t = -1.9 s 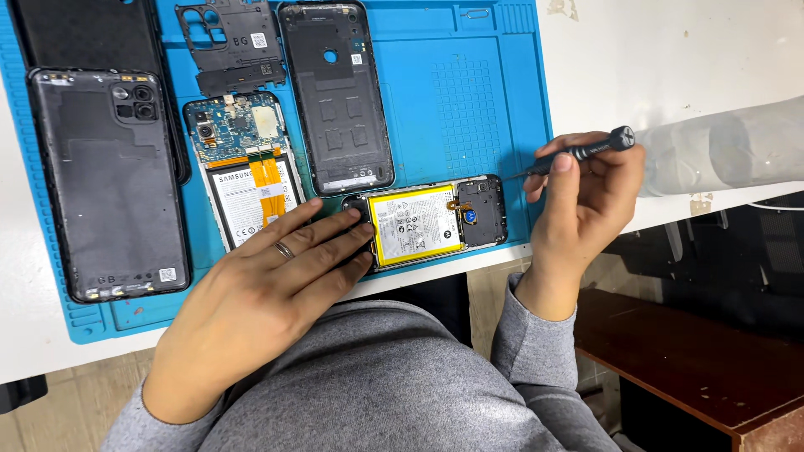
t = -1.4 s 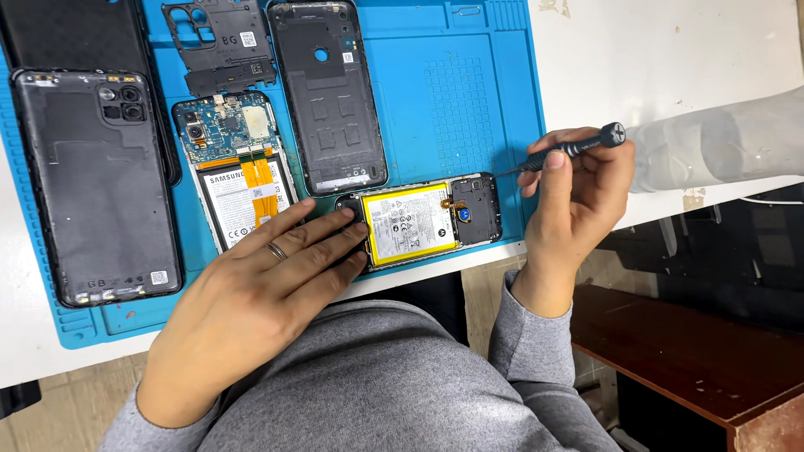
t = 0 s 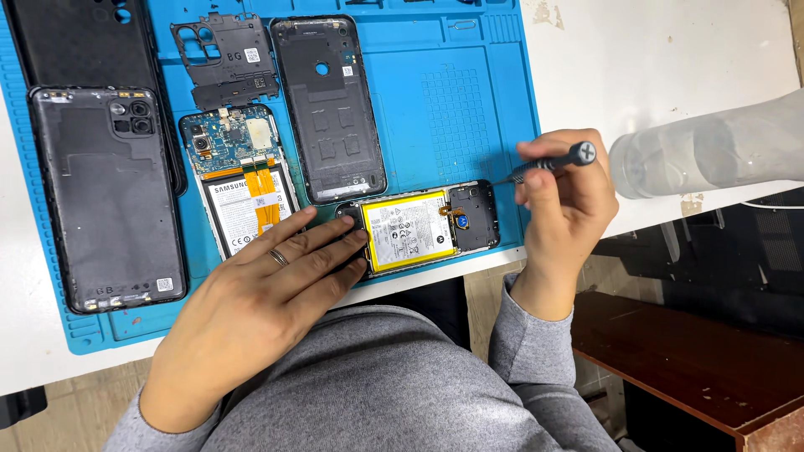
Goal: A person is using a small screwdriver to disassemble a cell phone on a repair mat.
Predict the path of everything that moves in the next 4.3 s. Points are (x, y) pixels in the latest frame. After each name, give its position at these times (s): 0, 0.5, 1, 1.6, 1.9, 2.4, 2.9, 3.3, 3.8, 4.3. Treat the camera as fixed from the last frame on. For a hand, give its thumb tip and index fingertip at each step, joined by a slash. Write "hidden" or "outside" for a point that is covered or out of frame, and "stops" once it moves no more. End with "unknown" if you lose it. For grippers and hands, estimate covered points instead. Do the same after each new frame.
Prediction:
small dark precision screwdriver: (544, 167) (551, 168) (551, 161) (554, 162) (553, 163) (550, 165) (545, 161) (537, 168) (536, 153) (549, 160)
right hand: (541, 164)/(526, 153) (564, 167)/(544, 159) (567, 158)/(553, 136) (574, 157)/(561, 143) (573, 159)/(559, 145) (566, 158)/(575, 140) (559, 158)/(550, 155) (540, 165)/(517, 160) (544, 146)/(556, 157) (542, 140)/(557, 151)

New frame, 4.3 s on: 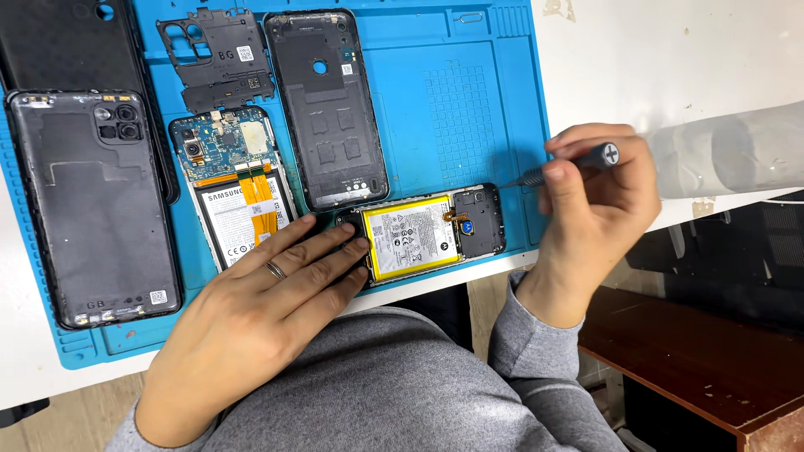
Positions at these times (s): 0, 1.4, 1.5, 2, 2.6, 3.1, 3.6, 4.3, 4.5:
small dark precision screwdriver: (560, 169) (562, 177) (559, 179) (561, 187) (562, 175) (566, 175) (584, 163) (581, 197) (575, 198)
right hand: (554, 149)/(569, 159) (560, 162)/(589, 175) (561, 167)/(557, 170) (548, 168)/(580, 155) (565, 173)/(562, 167) (542, 158)/(557, 151) (579, 169)/(583, 148) (587, 193)/(600, 190) (577, 191)/(594, 193)

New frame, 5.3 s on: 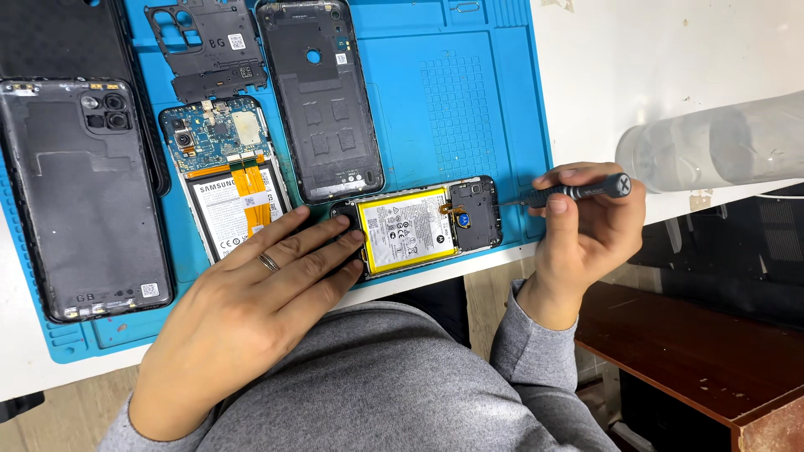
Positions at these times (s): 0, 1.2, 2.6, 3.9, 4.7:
right hand: (564, 191)/(578, 186) (574, 182)/(560, 150) (573, 176)/(573, 162) (574, 194)/(561, 187) (555, 176)/(606, 152)

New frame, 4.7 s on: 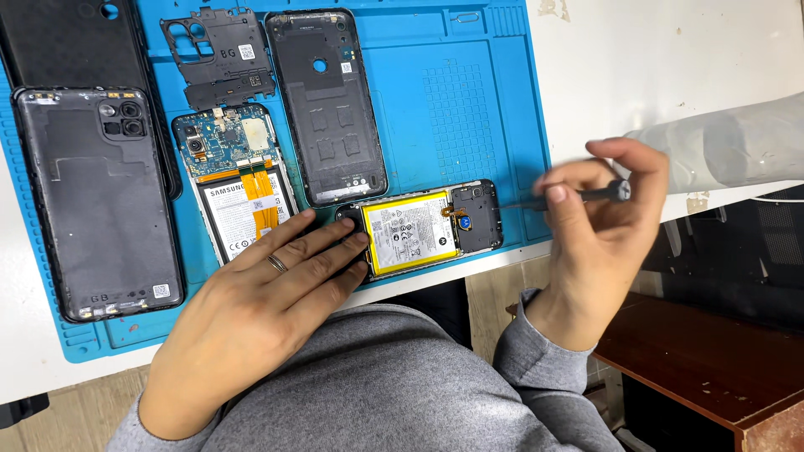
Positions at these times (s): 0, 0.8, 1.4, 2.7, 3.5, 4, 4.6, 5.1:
small dark precision screwdriver: (567, 198) (561, 186) (561, 189) (582, 201) (567, 204) (558, 202) (552, 192) (552, 191)
right hand: (553, 179)/(601, 155) (563, 185)/(563, 180) (555, 187)/(572, 180) (590, 206)/(595, 197) (572, 204)/(576, 198) (564, 199)/(586, 184) (561, 193)/(571, 160) (558, 188)/(547, 181)

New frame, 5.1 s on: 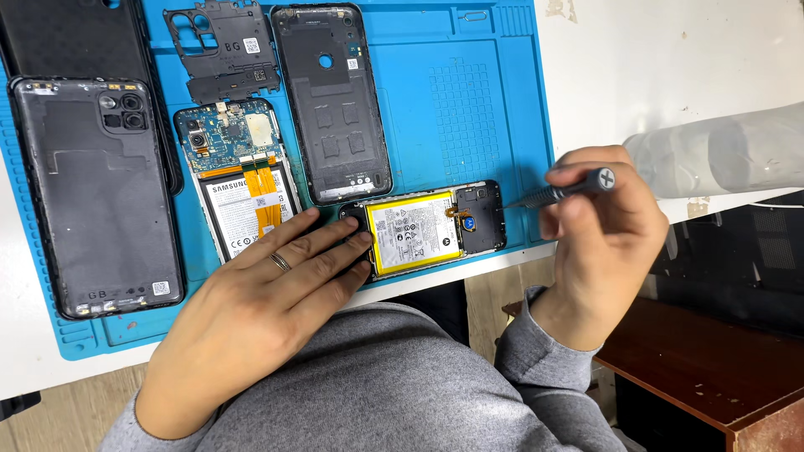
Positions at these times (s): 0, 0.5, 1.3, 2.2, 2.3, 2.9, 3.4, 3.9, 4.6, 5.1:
small dark precision screwdriver: (560, 193) (564, 195) (578, 196) (610, 214) (604, 216) (557, 149) (548, 131) stops
left hand: (346, 290)/(360, 270) (348, 291)/(362, 269) (345, 287)/(364, 266) (352, 278)/(369, 262) (352, 275)/(370, 262) (351, 277)/(366, 262) (346, 281)/(359, 267) (345, 286)/(361, 265) (349, 297)/(371, 271) (354, 298)/(371, 270)
right hand: (567, 190)/(555, 182) (550, 195)/(571, 186) (557, 178)/(596, 173) (620, 219)/(623, 207) (614, 219)/(615, 208) (568, 162)/(545, 171) (513, 218)/(514, 214) (512, 217)/(516, 219) (467, 11)/(464, 4) outside

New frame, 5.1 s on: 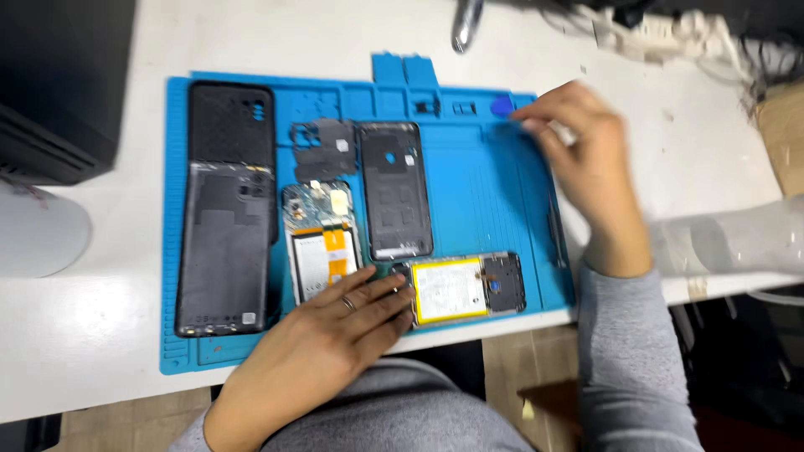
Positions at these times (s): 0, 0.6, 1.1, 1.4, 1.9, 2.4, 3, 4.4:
right hand: (525, 121)/(513, 116) (559, 247)/(556, 242) (522, 262)/(524, 255) (522, 261)/(524, 258) (523, 261)/(522, 256) (535, 255)/(532, 256) (541, 243)/(535, 232) (479, 128)/(478, 129)

